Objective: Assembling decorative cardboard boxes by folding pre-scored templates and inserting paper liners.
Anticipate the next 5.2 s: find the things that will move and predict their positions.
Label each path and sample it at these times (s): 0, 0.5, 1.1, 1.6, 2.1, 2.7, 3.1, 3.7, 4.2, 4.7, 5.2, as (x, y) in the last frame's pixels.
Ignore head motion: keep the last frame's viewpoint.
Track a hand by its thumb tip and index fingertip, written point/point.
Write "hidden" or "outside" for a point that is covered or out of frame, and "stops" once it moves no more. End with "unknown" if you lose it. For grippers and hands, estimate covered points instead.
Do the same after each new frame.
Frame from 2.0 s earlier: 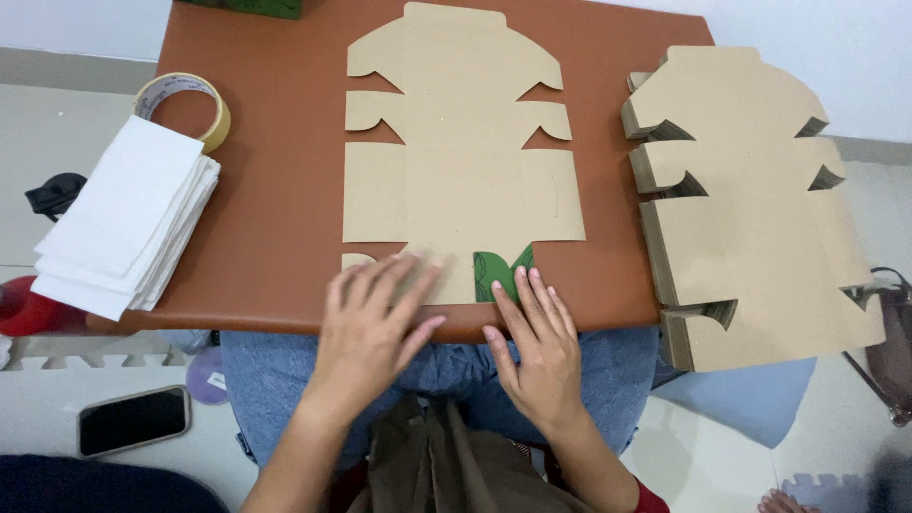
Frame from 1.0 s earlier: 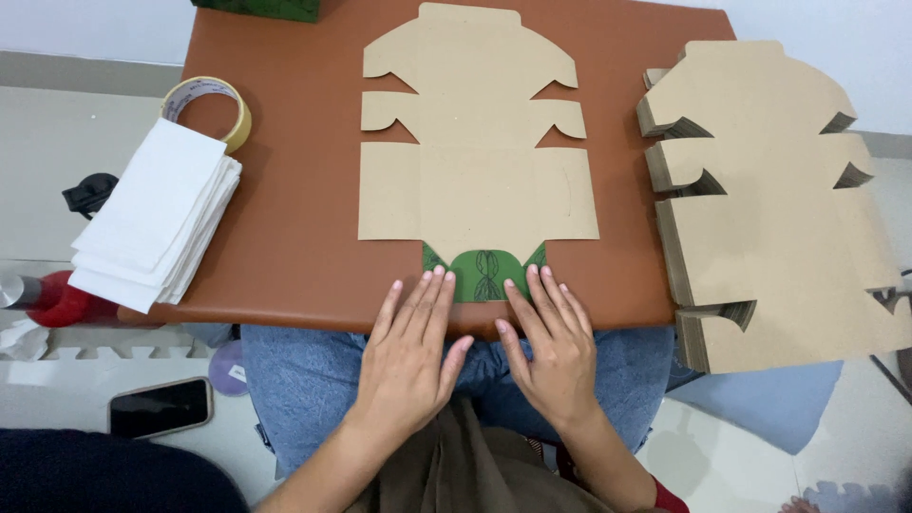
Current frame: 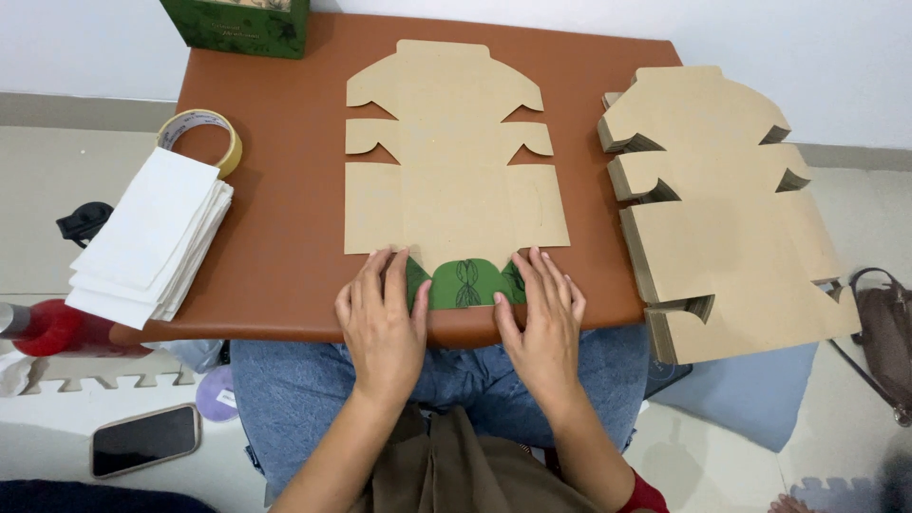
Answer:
green and kraft cardboard box template: (455, 182) (457, 181) (454, 179) (451, 179) (455, 180) (445, 180) (441, 182) (442, 186) (458, 215) stops
left hand: (429, 281)/(408, 254) (428, 282)/(406, 264) (428, 281)/(402, 255) (427, 285)/(404, 259) (429, 286)/(353, 235) (428, 284)/(395, 243) (430, 284)/(401, 247) (428, 289)/(366, 240) (435, 336)/(389, 298) (436, 298)/(428, 253) (438, 238)/(430, 203)
right hand: (496, 295)/(514, 255) (499, 294)/(503, 259) (500, 290)/(505, 254) (496, 288)/(522, 231) (494, 287)/(571, 224) (495, 280)/(497, 233) (479, 207)/(492, 169) (475, 258)/(495, 208) (484, 297)/(510, 241) (484, 294)/(502, 237) (481, 249)/(501, 218)

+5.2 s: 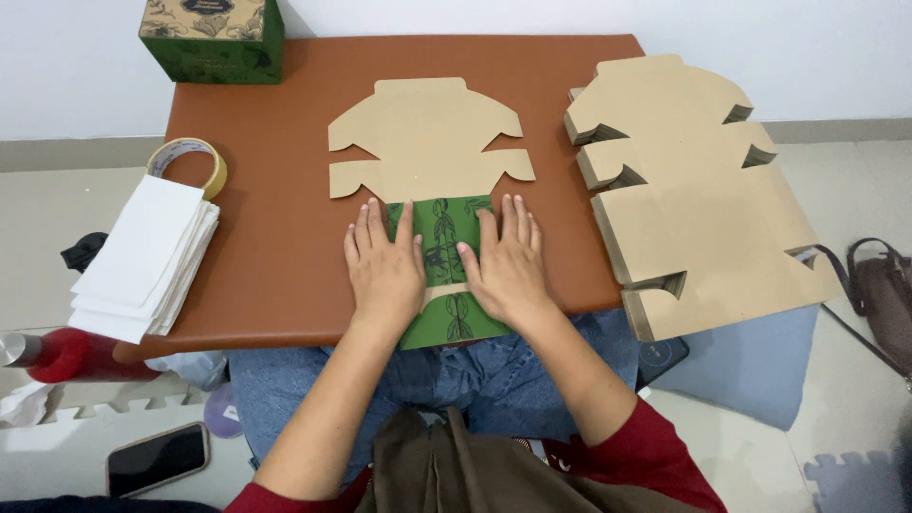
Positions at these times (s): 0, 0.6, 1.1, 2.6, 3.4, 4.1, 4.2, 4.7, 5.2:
green and kraft cardboard box template: (436, 211) (439, 213) (438, 207) (451, 212) (459, 211) (457, 215) (456, 213) (467, 209) (444, 192)
left hand: (419, 239)/(409, 207) (417, 242)/(403, 198) (409, 206)/(399, 185) (417, 156)/(417, 133) (418, 113)/(395, 75) (417, 115)/(409, 94) (417, 114)/(409, 93) (378, 104)/(376, 103) (322, 139)/(314, 144)
right hand: (460, 246)/(478, 215) (451, 241)/(469, 205) (458, 228)/(477, 179) (436, 153)/(468, 134) (468, 121)/(461, 79) (453, 103)/(438, 89) (441, 96)/(426, 87) (482, 12)/(465, 6) (567, 238)/(573, 185)

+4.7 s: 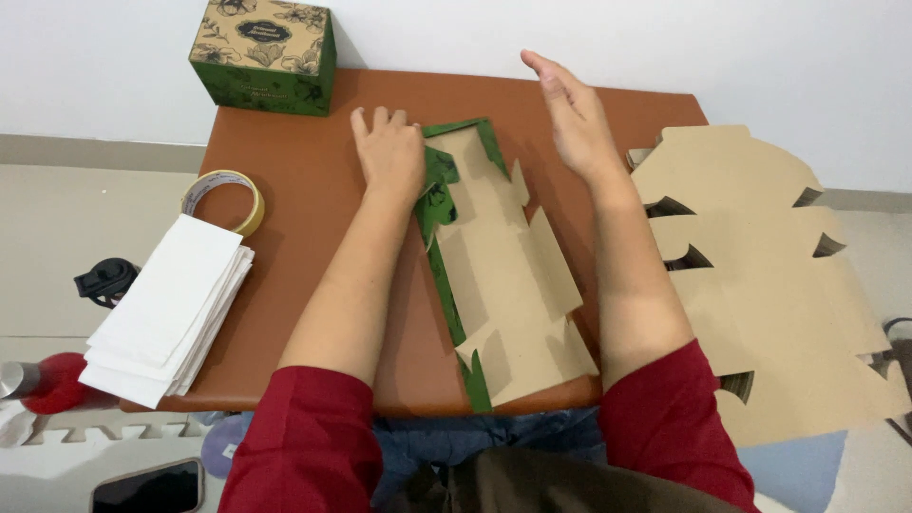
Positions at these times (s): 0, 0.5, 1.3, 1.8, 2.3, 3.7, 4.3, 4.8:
green and kraft cardboard box template: (494, 256) (470, 236) (438, 283) (438, 286) (434, 286) (500, 265) (444, 279) (440, 284)
left hand: (409, 140)/(406, 138) (346, 175)/(336, 179) (301, 325)/(261, 310) (498, 333)/(501, 331) (503, 335)/(507, 332) (478, 356)/(489, 366) (500, 429)/(517, 401) (453, 459)/(453, 448)
right hand: (547, 74)/(523, 59) (636, 348)/(644, 285) (594, 338)/(598, 337) (599, 339)/(594, 336) (584, 335)/(576, 331) (622, 316)/(624, 305) (541, 432)/(532, 416) (503, 364)/(500, 350)

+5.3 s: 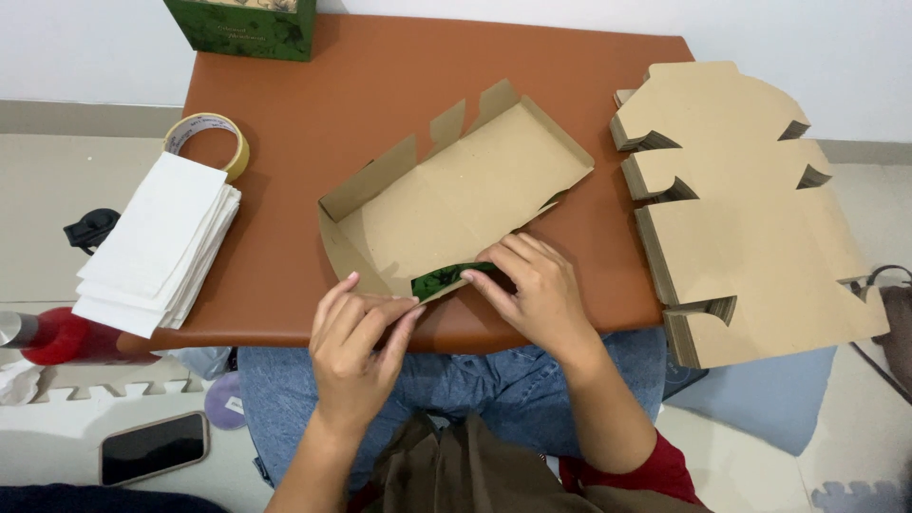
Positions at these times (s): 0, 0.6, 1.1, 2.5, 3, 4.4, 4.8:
green and kraft cardboard box template: (449, 200) (460, 201) (471, 197) (475, 194) (474, 183) (450, 171) (429, 181)
left hand: (415, 311)/(411, 305) (416, 297)/(415, 295) (443, 283)/(441, 268) (429, 266)/(436, 258) (430, 268)/(437, 265) (418, 262)/(448, 242) (411, 244)/(409, 246)
right hand: (469, 272)/(483, 269) (465, 276)/(470, 275) (475, 268)/(461, 262) (522, 248)/(514, 245) (497, 248)/(490, 248) (479, 289)/(480, 270) (487, 271)/(480, 267)

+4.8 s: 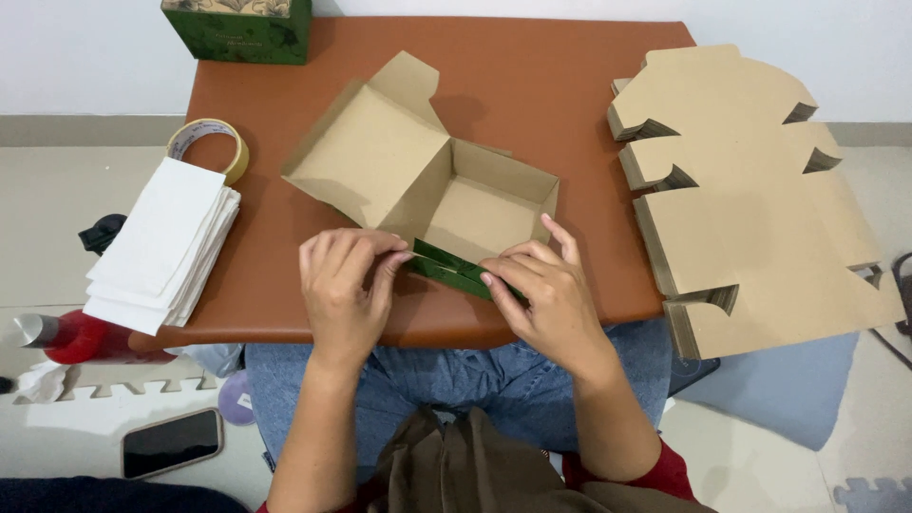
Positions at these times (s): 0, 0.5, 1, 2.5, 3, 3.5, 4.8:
green and kraft cardboard box template: (425, 182) (427, 183) (443, 175) (438, 157) (438, 157) (438, 157) (478, 152)
white paper liner: (157, 228) (157, 228) (157, 228) (145, 224) (125, 224) (411, 195) (481, 223)
left hand: (410, 247)/(408, 248) (435, 253)/(438, 257) (446, 257)/(455, 266) (124, 279)/(73, 262) (154, 254)/(71, 234) (350, 212)/(339, 162) (436, 106)/(428, 95)
right hand: (488, 273)/(481, 268) (483, 279)/(479, 276) (476, 287)/(470, 277) (218, 191)/(206, 173) (198, 187)/(182, 184) (498, 202)/(486, 196) (568, 108)/(566, 114)

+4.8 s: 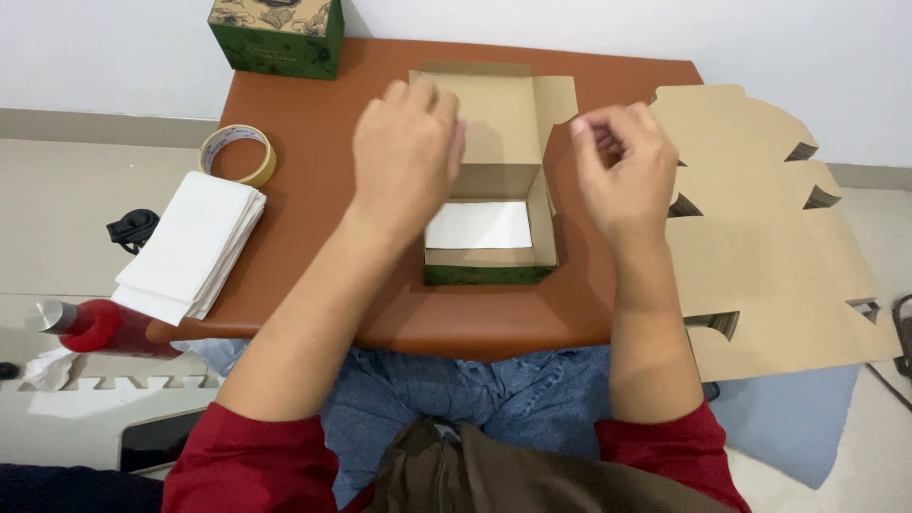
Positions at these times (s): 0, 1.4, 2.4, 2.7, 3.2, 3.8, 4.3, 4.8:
green and kraft cardboard box template: (487, 171) (495, 205) (496, 226) (496, 224) (500, 224) (502, 221) (484, 224) (465, 211)
left hand: (449, 125)/(442, 114) (405, 222)/(398, 188) (418, 250)/(409, 201) (420, 250)/(411, 200) (427, 249)/(422, 197) (441, 245)/(420, 187) (440, 258)/(421, 222) (510, 278)/(499, 264)
right hand: (576, 133)/(574, 139) (576, 221)/(578, 201) (569, 233)/(579, 184) (564, 229)/(578, 191) (563, 232)/(565, 183) (575, 225)/(577, 179) (551, 230)/(542, 190) (553, 215)/(542, 184)

